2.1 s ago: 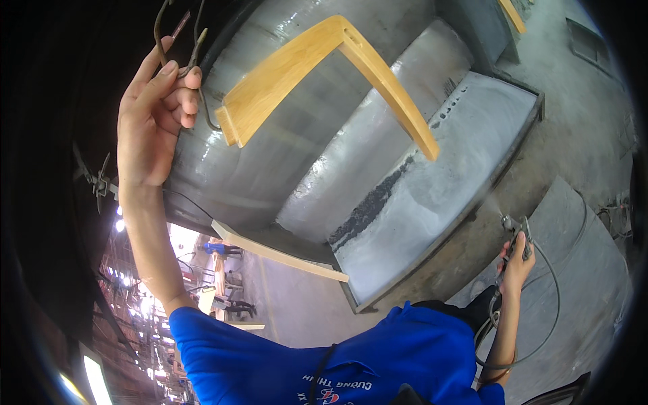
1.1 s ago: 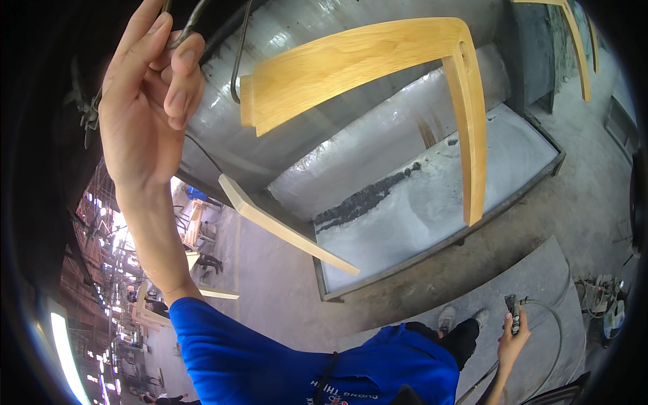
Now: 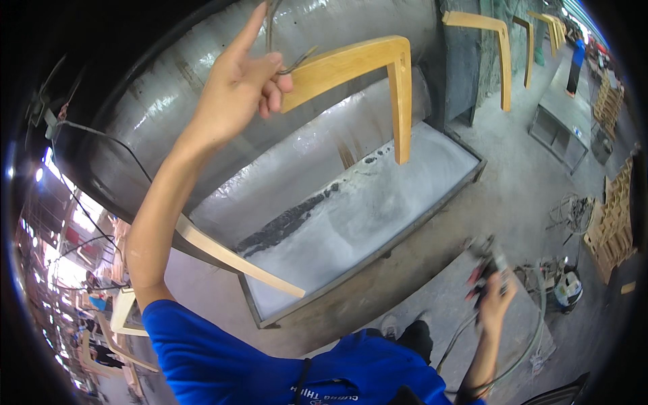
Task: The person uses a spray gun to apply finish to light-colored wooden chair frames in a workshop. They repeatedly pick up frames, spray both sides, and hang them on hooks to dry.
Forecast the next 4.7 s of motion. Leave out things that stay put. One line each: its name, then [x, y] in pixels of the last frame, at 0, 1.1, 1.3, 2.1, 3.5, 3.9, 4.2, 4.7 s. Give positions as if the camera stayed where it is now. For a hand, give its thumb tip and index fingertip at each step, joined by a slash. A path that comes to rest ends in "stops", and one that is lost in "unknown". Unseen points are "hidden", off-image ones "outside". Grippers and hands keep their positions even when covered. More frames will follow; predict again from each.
metal spray gun with hose: [488, 263] [536, 221] [529, 228] [442, 292] [483, 287] [515, 243] [535, 188] [501, 167]
L-shaped wooden chair frame: [387, 51] [397, 51] [395, 52] [407, 43] [416, 35] [416, 35] [416, 35] [407, 35]
two-pronged wire hook hanger: [278, 63] [229, 5] [239, 7] [333, 30] [419, 36] [419, 36] [436, 55] [398, 19]
left hand: [279, 53]/[264, 14] outside outside [340, 63]/[323, 29] [311, 394]/outside [494, 100]/[480, 59] [437, 23]/[410, 16] [426, 26]/[397, 12]
right hand: [495, 271]/[487, 258] [583, 268]/[540, 196] [571, 274]/[532, 205] [457, 307]/[434, 281] [489, 299]/[469, 293] [517, 246]/[503, 251] [545, 191]/[527, 198] [509, 165]/[497, 177]

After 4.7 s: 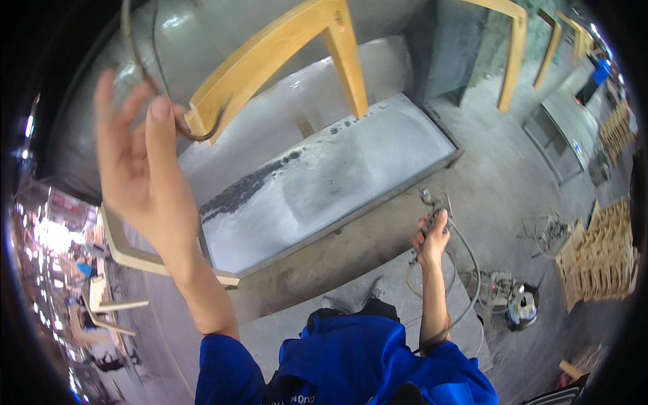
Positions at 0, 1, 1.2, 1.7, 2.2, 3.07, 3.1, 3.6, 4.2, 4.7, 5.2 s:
metal spray gun with hose: [435, 211] [363, 262] [331, 281] [246, 322] [213, 380] [220, 373] [219, 375] [216, 373] [112, 380] hidden hidden
L-shaped wooden chair frame: [322, 15] [376, 19] stops
two-pronged wire hook hanger: [152, 86] outside outside outside outside outside outside outside outside hidden hidden
left hand: [145, 121]/[127, 97] outside/[165, 402] outside [59, 264]/[55, 252] [90, 330]/[76, 327] [211, 389]/[211, 395] [210, 390]/[209, 397] [210, 395]/outside outside [111, 339]/[79, 341] unknown
right hand: [448, 212]/[427, 220] [371, 266]/[362, 275] [333, 296]/[323, 295] [244, 343]/[254, 319] [205, 382]/[219, 365] [222, 354]/[225, 350] [222, 355]/[224, 351] [232, 356]/[233, 354] [177, 348]/[160, 361] unknown

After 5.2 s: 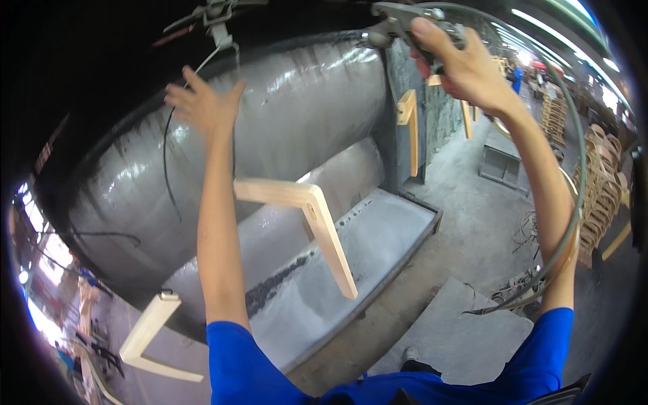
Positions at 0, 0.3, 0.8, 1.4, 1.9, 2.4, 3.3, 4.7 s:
metal spray gun with hose: [417, 25] [438, 103] [466, 212] [431, 192] [401, 166] [439, 141] [452, 161] [439, 109]
L-shaped wooden chair frame: [310, 196] [298, 201] [292, 218] [260, 227] [265, 228] [269, 224] [282, 217] [376, 248]
two-pronged wire hook hanger: [237, 101] [277, 104] [319, 72] [327, 132] [342, 135] [351, 132] hidden [352, 126]
left hand: [243, 81]/[184, 70] [246, 75]/[195, 74] [319, 269]/[302, 271] [340, 260]/[341, 266] [348, 263]/[350, 269] [348, 265]/[350, 272] [352, 263]/[354, 270] [298, 277]/[296, 277]
right hand: [413, 24]/[421, 61] [454, 109]/[448, 119] [464, 215]/[460, 217] [443, 197]/[434, 202] [404, 174]/[402, 179] [442, 144]/[439, 153] [452, 174]/[449, 175] [443, 106]/[446, 119]

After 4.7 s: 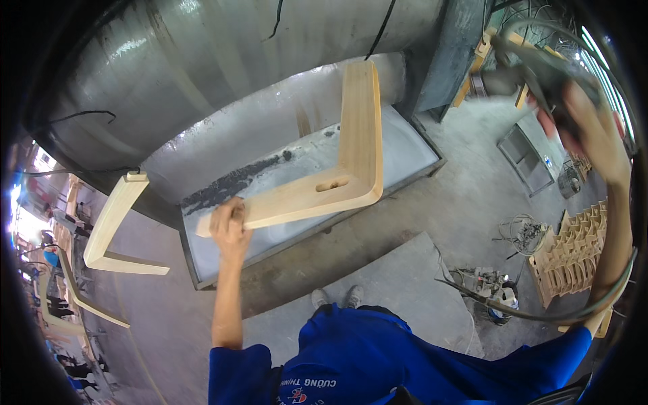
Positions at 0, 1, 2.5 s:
metal spray gun with hose: [542, 76] [492, 17] [458, 308]
L-shaped wooden chair frame: [361, 186] [373, 183] [349, 129]
two-pronged wire hook hanger: [383, 28] [381, 22] [474, 34]
left hand: [246, 208]/[239, 211] [238, 188]/[233, 195] [321, 179]/[316, 168]
right hand: [559, 82]/[539, 96] [487, 40]/[504, 22] [444, 315]/[453, 315]

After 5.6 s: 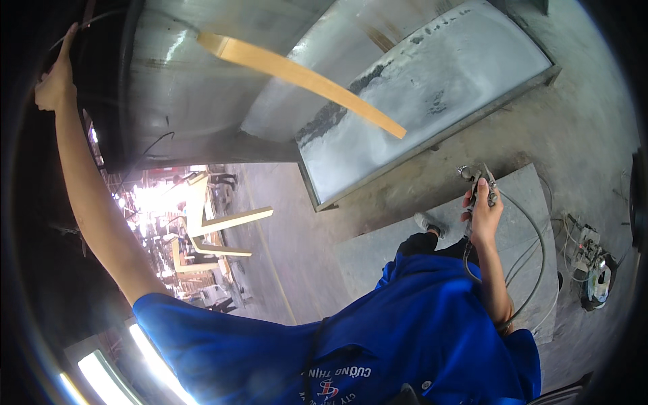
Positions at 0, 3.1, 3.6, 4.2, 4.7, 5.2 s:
metal spray gun with hose: [481, 184] [476, 244] [450, 227] [440, 256] [300, 319] [271, 335]
L-shaped wooden chair frame: [195, 227] [195, 227] [195, 227] [215, 193] [207, 230] [205, 236]
two-pronged wire hook hanger: hidden hidden [125, 223] [125, 223] [150, 222] [153, 248]
right hand: [482, 177]/[476, 178] [475, 244]/[467, 238] [448, 230]/[445, 229] [433, 262]/[435, 257] [305, 328]/[301, 320] [273, 335]/[274, 324]

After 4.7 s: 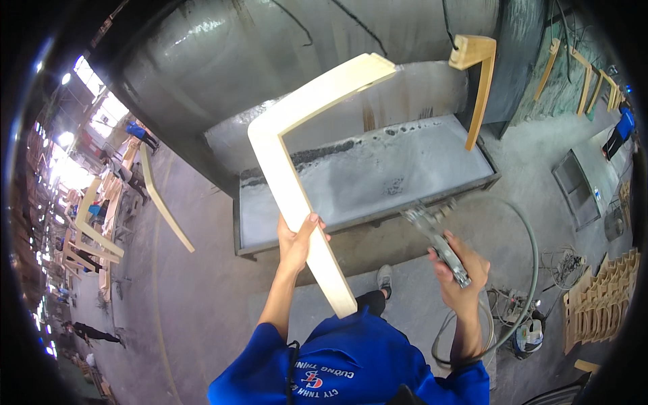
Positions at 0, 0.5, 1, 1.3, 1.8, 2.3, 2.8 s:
metal spray gun with hose: [437, 238] [504, 172] [359, 96] outside [293, 35] [280, 15] [419, 137]
L-shaped wooden chair frame: [265, 130] [253, 134] [267, 117] [292, 142] [340, 164] [337, 173] [284, 109]
two-pronged wire hook hanger: [359, 24] [341, 33] [311, 23] [304, 21] [317, 22] [317, 16] [361, 1]
left hand: [314, 213]/[305, 209] [307, 240]/[292, 223] [290, 210]/[278, 196] [269, 201]/[262, 191] [245, 173]/[244, 162] [239, 163]/[239, 157] [294, 177]/[289, 172]
right hand: [430, 262]/[444, 235] [495, 183]/[496, 169] [358, 86]/[365, 80] [330, 6]/[354, 9] [246, 43]/[335, 35] [272, 32]/[286, 14] [397, 171]/[429, 131]

